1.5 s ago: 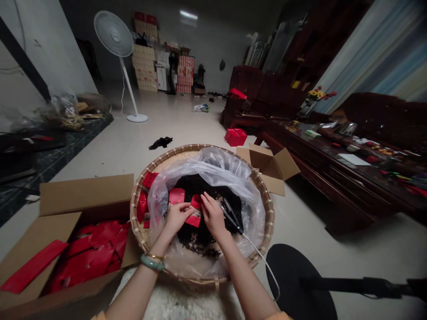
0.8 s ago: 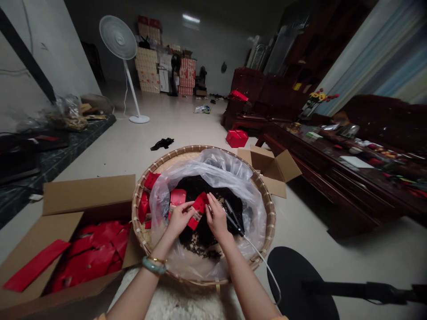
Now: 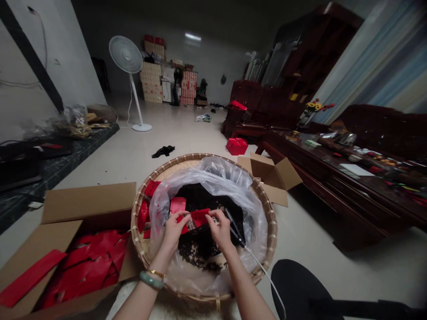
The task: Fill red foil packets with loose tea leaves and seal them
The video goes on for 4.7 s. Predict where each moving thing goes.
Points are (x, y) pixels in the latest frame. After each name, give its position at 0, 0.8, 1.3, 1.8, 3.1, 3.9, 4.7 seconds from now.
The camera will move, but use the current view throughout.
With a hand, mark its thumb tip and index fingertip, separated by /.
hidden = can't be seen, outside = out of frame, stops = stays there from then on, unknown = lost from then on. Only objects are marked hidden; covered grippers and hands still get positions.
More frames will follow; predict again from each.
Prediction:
red foil packet: (195, 220) (198, 225) (197, 229) (198, 229) (179, 213) (195, 216) (200, 214)
handful of dark tea leaves: hidden hidden hidden hidden hidden (220, 213) (208, 206)
left hand: (191, 216)/(190, 213) (191, 218)/(194, 220) (185, 215)/(190, 214) (192, 235)/(201, 217) (186, 217)/(178, 204) (198, 223)/(193, 208) (205, 221)/(199, 206)
right hand: (208, 215)/(208, 219) (206, 221)/(195, 226) (207, 221)/(194, 225) (203, 221)/(193, 223) (188, 232)/(189, 223) (226, 203)/(223, 204) (217, 195)/(205, 197)

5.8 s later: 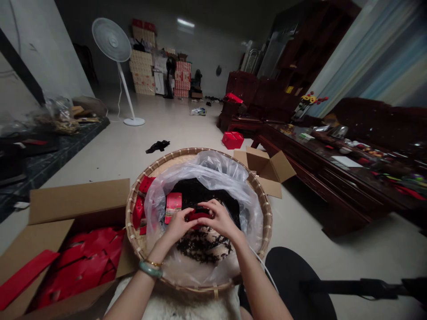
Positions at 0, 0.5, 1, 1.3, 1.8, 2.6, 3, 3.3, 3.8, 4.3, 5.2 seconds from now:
red foil packet: (198, 216) (198, 220) (195, 220) (195, 220) (191, 218) (197, 233) (196, 225) (195, 229) (198, 234) (196, 239) (197, 232)
black corded heat sealer: (231, 219) (231, 219) (231, 219) (231, 219) (231, 219) (223, 215) (221, 214) (221, 212) (210, 221) (206, 219) (211, 214)
left hand: (199, 220)/(197, 214) (200, 222)/(197, 214) (199, 222)/(200, 217) (198, 224)/(199, 216) (196, 220)/(196, 212) (204, 222)/(203, 219) (205, 226)/(203, 217) (205, 226)/(202, 219) (208, 234)/(209, 227) (206, 234)/(206, 227) (199, 244)/(202, 237)
right hand: (200, 217)/(198, 207) (210, 206)/(210, 207) (197, 219)/(195, 217) (211, 202)/(209, 202) (198, 218)/(196, 218) (201, 214)/(203, 217) (219, 216)/(222, 203) (222, 216)/(224, 206) (211, 229)/(206, 212) (207, 225)/(201, 215) (210, 216)/(206, 209)

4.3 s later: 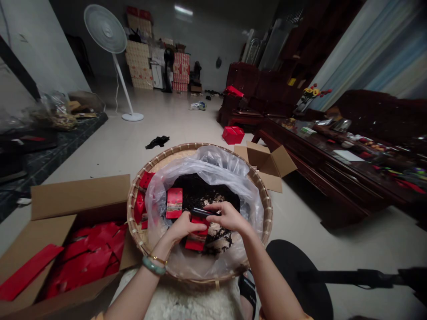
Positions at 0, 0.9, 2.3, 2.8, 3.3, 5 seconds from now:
black corded heat sealer: (207, 214) (210, 209) (210, 208) (209, 210) (208, 210) (224, 206)
left hand: (207, 228)/(207, 222) (200, 238)/(203, 231) (204, 219)/(204, 221) (205, 217)/(204, 217) (204, 218)/(203, 216) (197, 216)/(198, 211)
right hand: (208, 220)/(202, 210) (211, 211)/(207, 204) (211, 211)/(208, 203) (209, 213)/(206, 205) (208, 214)/(206, 206) (222, 210)/(223, 201)

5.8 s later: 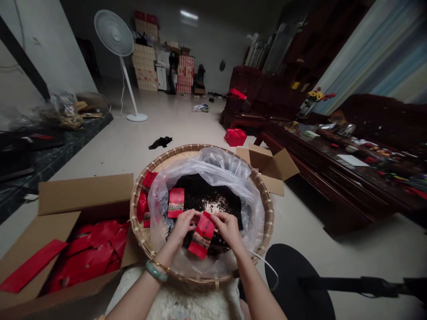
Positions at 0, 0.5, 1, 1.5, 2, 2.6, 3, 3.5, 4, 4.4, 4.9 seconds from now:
red foil packet: (176, 202) (176, 202) (184, 204) (192, 206) (187, 204) (191, 210) (196, 213) (222, 202) (210, 210) (205, 220) (206, 215)
red foil packet: hidden hidden hidden hidden hidden hidden hidden (195, 207) (181, 197) (177, 199) (177, 199)
black corded heat sealer: (218, 220) (208, 237) stops
right hand: (213, 214)/(212, 220) (161, 232)/(163, 202) (201, 213)/(199, 206) (200, 206)/(200, 190) (199, 197)/(196, 199) (199, 207)/(199, 191) (204, 205)/(202, 199) (231, 204)/(229, 203) (219, 212)/(214, 207) (210, 217)/(201, 213) (214, 205)/(201, 209)

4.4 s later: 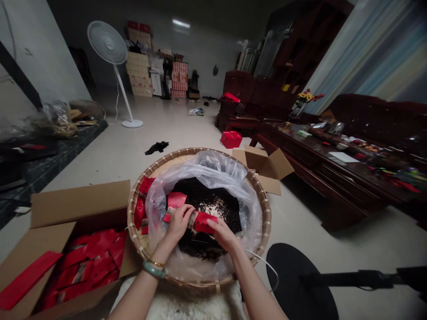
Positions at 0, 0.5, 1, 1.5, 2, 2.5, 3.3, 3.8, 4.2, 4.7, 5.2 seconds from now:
red foil packet: (202, 222) (202, 217) (199, 214) (191, 208) (189, 209) (190, 210) (198, 214) (195, 213) stops
handful of dark tea leaves: hidden hidden hidden hidden hidden hidden (214, 204) (210, 198) (201, 203) hidden hidden
left hand: (191, 209)/(194, 211) (198, 227)/(205, 207) (195, 223)/(199, 207) (192, 214)/(188, 200) (192, 215)/(187, 201) (192, 215)/(187, 202) (198, 222)/(196, 205) (198, 222)/(196, 205) (199, 220)/(192, 207) (194, 215)/(189, 203) (196, 218)/(191, 204)
right hand: (208, 220)/(200, 217) (211, 208)/(199, 213) (220, 201)/(205, 208) (234, 227)/(229, 208) (208, 219)/(217, 197) (203, 211)/(204, 204) (218, 198)/(216, 197) (219, 191)/(214, 191) (212, 192)/(198, 196) (215, 216)/(220, 202) (214, 216)/(212, 210)

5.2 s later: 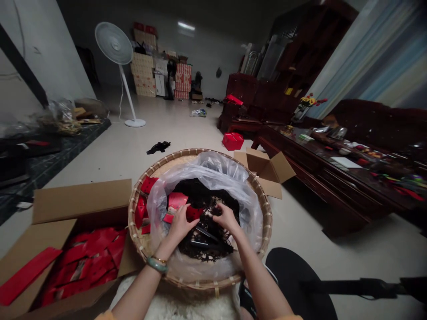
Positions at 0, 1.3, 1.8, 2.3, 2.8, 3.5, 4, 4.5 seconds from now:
red foil packet: (193, 213) (194, 212) (195, 216) (196, 217) (198, 216) (199, 212) (197, 211) (201, 204)
left hand: (196, 218)/(191, 204) (200, 216)/(197, 207) (201, 221)/(201, 212) (200, 222)/(198, 211) (201, 220)/(201, 209) (198, 207)/(198, 201) (197, 206)/(200, 200) unknown
right hand: (214, 217)/(213, 211) (205, 209)/(202, 202) (202, 211)/(199, 211) (205, 212)/(200, 212) (208, 215)/(201, 213) (209, 212)/(201, 211) (202, 213)/(200, 209) (217, 199)/(217, 201)

